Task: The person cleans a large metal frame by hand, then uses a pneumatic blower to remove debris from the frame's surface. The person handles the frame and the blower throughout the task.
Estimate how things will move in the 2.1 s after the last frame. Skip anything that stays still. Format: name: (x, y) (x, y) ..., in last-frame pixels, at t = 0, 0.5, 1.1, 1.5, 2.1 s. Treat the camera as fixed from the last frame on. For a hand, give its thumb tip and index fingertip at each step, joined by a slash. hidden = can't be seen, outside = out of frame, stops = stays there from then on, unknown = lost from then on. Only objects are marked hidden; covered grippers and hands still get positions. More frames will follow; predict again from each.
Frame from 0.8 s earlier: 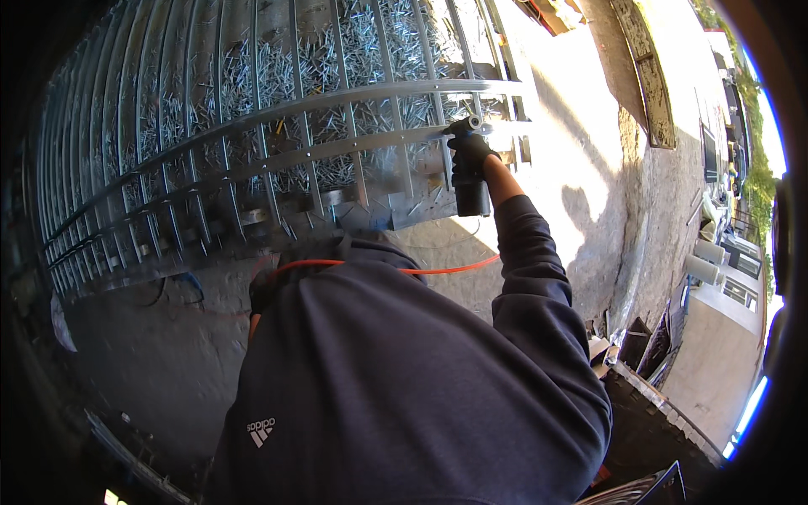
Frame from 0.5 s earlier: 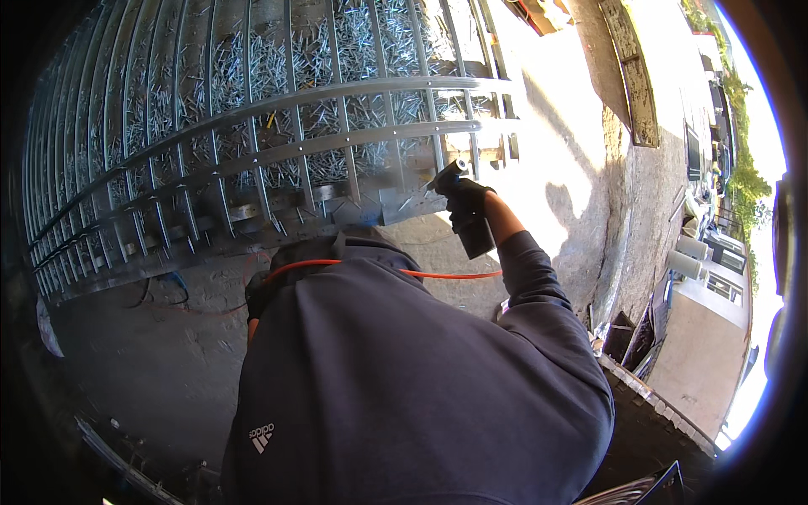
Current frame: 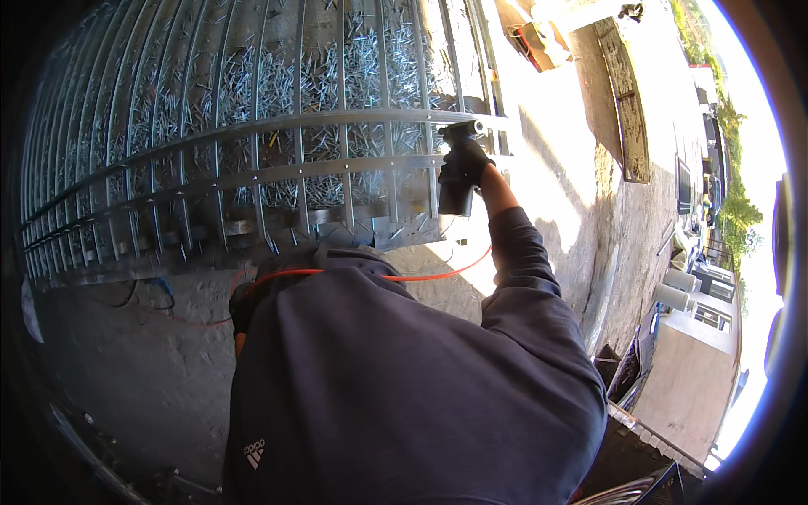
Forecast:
black pneumatic spray gun: (458, 167) (455, 141) (447, 138) (447, 139) (457, 155)
right hand: (445, 137)/(446, 144) (438, 127)/(435, 118) (436, 149)/(430, 124) (437, 146)/(429, 123) (439, 147)/(437, 136)

